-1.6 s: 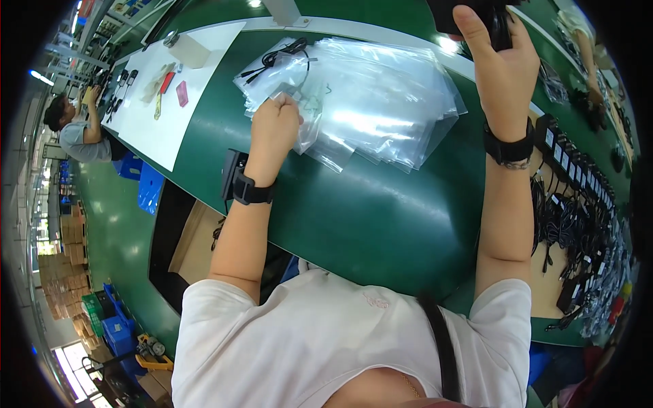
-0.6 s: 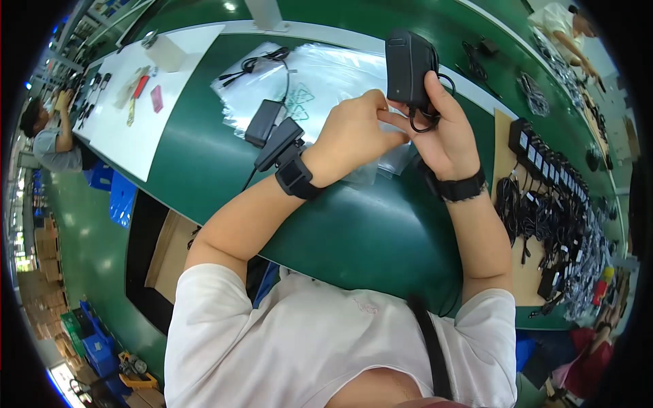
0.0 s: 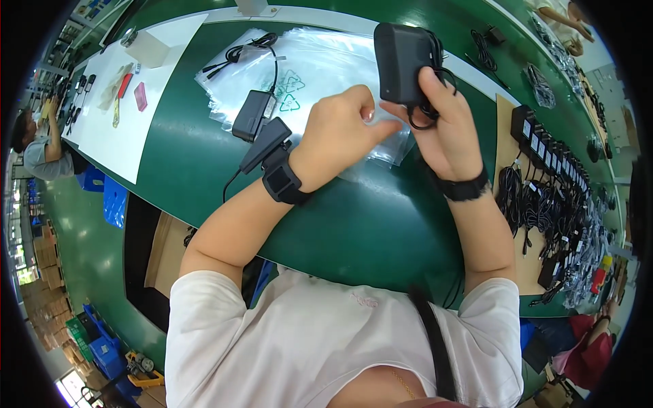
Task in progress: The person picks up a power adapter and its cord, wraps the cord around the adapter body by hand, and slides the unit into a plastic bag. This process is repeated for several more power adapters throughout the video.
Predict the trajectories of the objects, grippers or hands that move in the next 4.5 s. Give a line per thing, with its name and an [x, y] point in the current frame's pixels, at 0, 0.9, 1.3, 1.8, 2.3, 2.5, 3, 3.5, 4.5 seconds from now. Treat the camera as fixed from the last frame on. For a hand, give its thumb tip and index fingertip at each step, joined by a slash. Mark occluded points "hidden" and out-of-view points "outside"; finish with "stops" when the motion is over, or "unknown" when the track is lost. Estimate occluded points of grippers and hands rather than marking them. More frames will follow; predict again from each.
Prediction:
black power adapter with cord: [406, 64] [371, 62] [345, 37] [333, 75] [319, 42] [330, 47] [315, 73] [239, 61] [349, 51]
clear plastic bag: [380, 151] [377, 46] [370, 37] [377, 78] [350, 54] [360, 58] [347, 77] [297, 50] [382, 37]
left hand: [389, 123]/[361, 117] [384, 95]/[373, 90] [426, 137]/[422, 123] [324, 23]/[320, 37] [330, 50]/[315, 45] [339, 55]/[335, 47] [352, 88]/[353, 58] [322, 66]/[314, 37] [345, 79]/[312, 30]
right hand: [433, 67]/[404, 66] [390, 82]/[384, 89] [354, 56]/[396, 0] [340, 90]/[340, 59] [350, 64]/[369, 34] [357, 71]/[368, 38] [352, 94]/[359, 61] [446, 50]/[396, 21] [381, 63]/[371, 54]

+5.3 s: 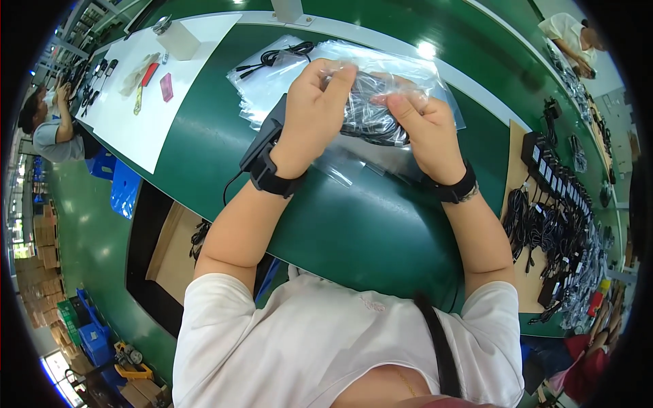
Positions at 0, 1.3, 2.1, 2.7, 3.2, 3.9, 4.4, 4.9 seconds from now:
black power adapter with cord: [367, 110] [560, 125] stops
clear plastic bag: [369, 104] [560, 125] stops
black power adapter with cord: [551, 113] [554, 115] [313, 57] [351, 88] [298, 83] [350, 109] [378, 89] [520, 67]
left hand: [349, 68]/[350, 81] [326, 79]/[321, 81] [321, 34]/[328, 32] [376, 90]/[355, 85] [355, 89]/[314, 59] [386, 123]/[355, 86] [398, 89]/[370, 67] [378, 151]/[358, 123]
right hand: [394, 96]/[375, 93] [553, 112]/[559, 115] [444, 82]/[434, 77] [385, 110]/[378, 64] [393, 101]/[378, 88] [388, 97]/[361, 93] [387, 114]/[391, 78] [519, 60]/[514, 49]

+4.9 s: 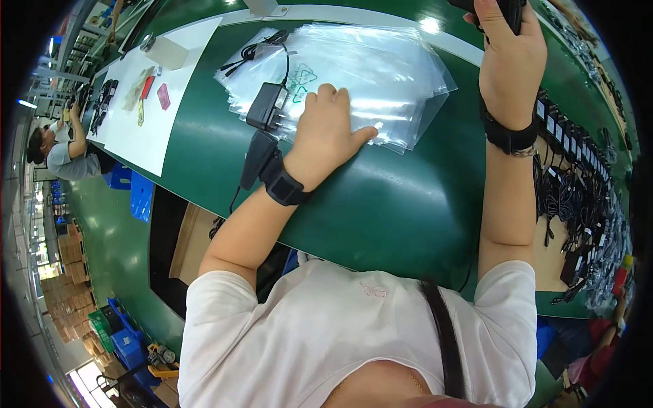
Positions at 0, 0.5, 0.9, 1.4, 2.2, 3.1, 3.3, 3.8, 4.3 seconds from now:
black power adapter with cord: [495, 10] [516, 19] [502, 2] outside [405, 20] [353, 52] [338, 51] [348, 67] [329, 75]
clear plastic bag: [342, 87] [342, 87] [342, 87] [333, 91] [386, 105] [330, 27] [321, 26] [344, 49] [353, 68]
left hand: [365, 124]/[340, 99] [345, 132]/[331, 128] [351, 133]/[335, 119] [323, 119]/[317, 120] [392, 84]/[367, 91] [374, 81]/[367, 77] [381, 85]/[372, 79] [385, 91]/[371, 91] [309, 19]/[303, 20]
right hand: outside outside outside outside [436, 23]/[410, 17] [379, 66]/[373, 65] [362, 75]/[372, 33] [366, 95]/[363, 34] [352, 85]/[347, 46]

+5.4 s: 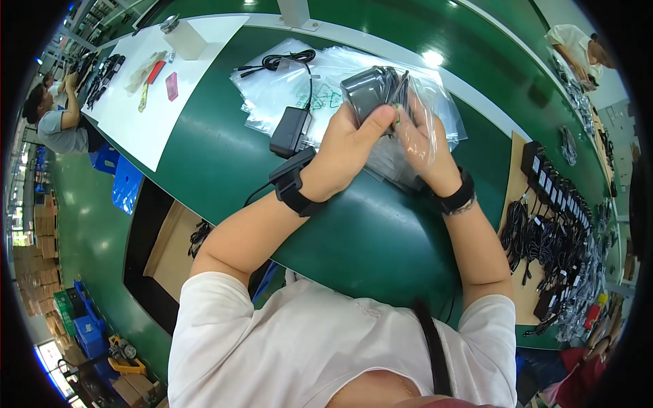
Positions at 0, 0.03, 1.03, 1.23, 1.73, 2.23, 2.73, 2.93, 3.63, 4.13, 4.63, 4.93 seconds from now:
black power adapter with cord: [373, 94] [377, 94] [339, 93] [366, 98] [381, 121] [371, 135] [373, 129] [371, 139] [499, 55] [547, 99] stops
clear plastic bag: [396, 110] [399, 110] [381, 66] [404, 71] [402, 97] [381, 111] [375, 125] [373, 134] [497, 55] [547, 99] stops
black power adapter with cord: [532, 157] [532, 157] [532, 157] [532, 157] [532, 157] [532, 157] [532, 157] [532, 157] [537, 154] [541, 151] [575, 134] [547, 78]
left hand: [388, 106]/[390, 96] [392, 111]/[393, 100] [363, 106]/[356, 78] [381, 110]/[376, 76] [391, 111]/[382, 91] [348, 82]/[365, 82] [338, 84]/[330, 102] [342, 81]/[331, 88] [318, 104]/[315, 100] [353, 102]/[352, 100] [470, 108]/[467, 89] [491, 11]/outside
right hand: [393, 109]/[392, 85] [396, 108]/[394, 84] [484, 78]/[477, 51] [430, 90]/[396, 72] [404, 112]/[398, 103] [396, 123]/[385, 108] [412, 101]/[391, 97] [394, 108]/[379, 96] [497, 71]/[503, 62] [521, 147]/[531, 125] [555, 136]/[577, 116] [510, 123]/[530, 26]

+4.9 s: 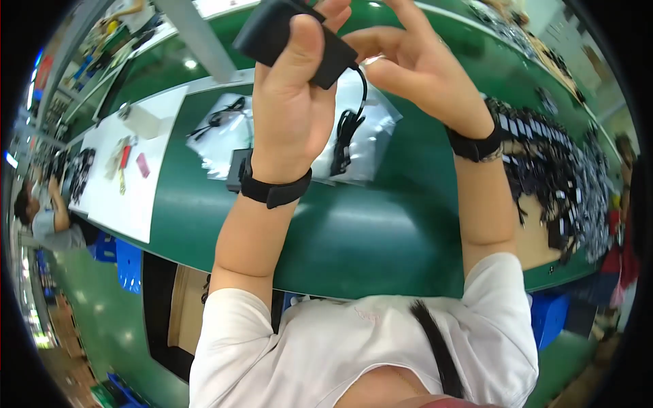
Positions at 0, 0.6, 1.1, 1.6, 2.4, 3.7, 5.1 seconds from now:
black power adapter with cord: [294, 43] [232, 52] [305, 64] [280, 62] [298, 76] [274, 79] [463, 41]
left hand: [287, 19]/outside [261, 53]/[244, 30] [349, 86]/[336, 62] [340, 81]/[306, 62] [325, 79]/[298, 66] [320, 69]/[321, 51] [258, 169]/[234, 161]
right hand: [365, 84]/outside [353, 80]/[331, 82] [378, 39]/[351, 37] [337, 82]/[332, 44] [343, 79]/[330, 75] [329, 94]/[347, 54] [461, 26]/[453, 14]

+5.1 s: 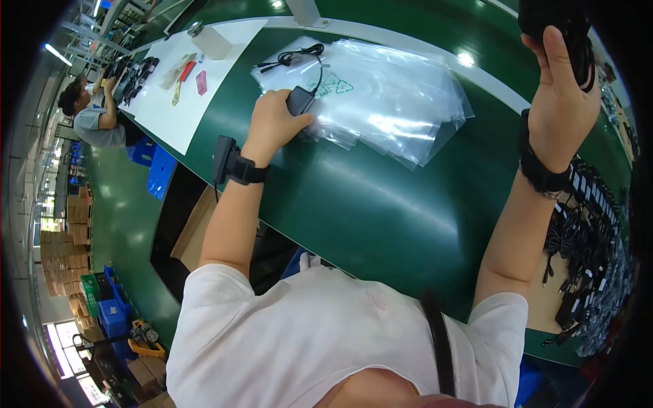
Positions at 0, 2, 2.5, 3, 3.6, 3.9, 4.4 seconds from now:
black power adapter with cord: [556, 29] hidden hidden [589, 60] [581, 47] [581, 48] [472, 32]
black power adapter with cord: [299, 101] [307, 65] stops
clear plastic bag: hidden [352, 103] [352, 103] [379, 105] [365, 100] [341, 132] [360, 128]
left hand: [313, 113]/[291, 99] [335, 127]/[328, 124] [335, 130]/[341, 124] [396, 123]/[373, 103] [387, 126]/[376, 119] [364, 106]/[354, 110] [391, 105]/[360, 110]

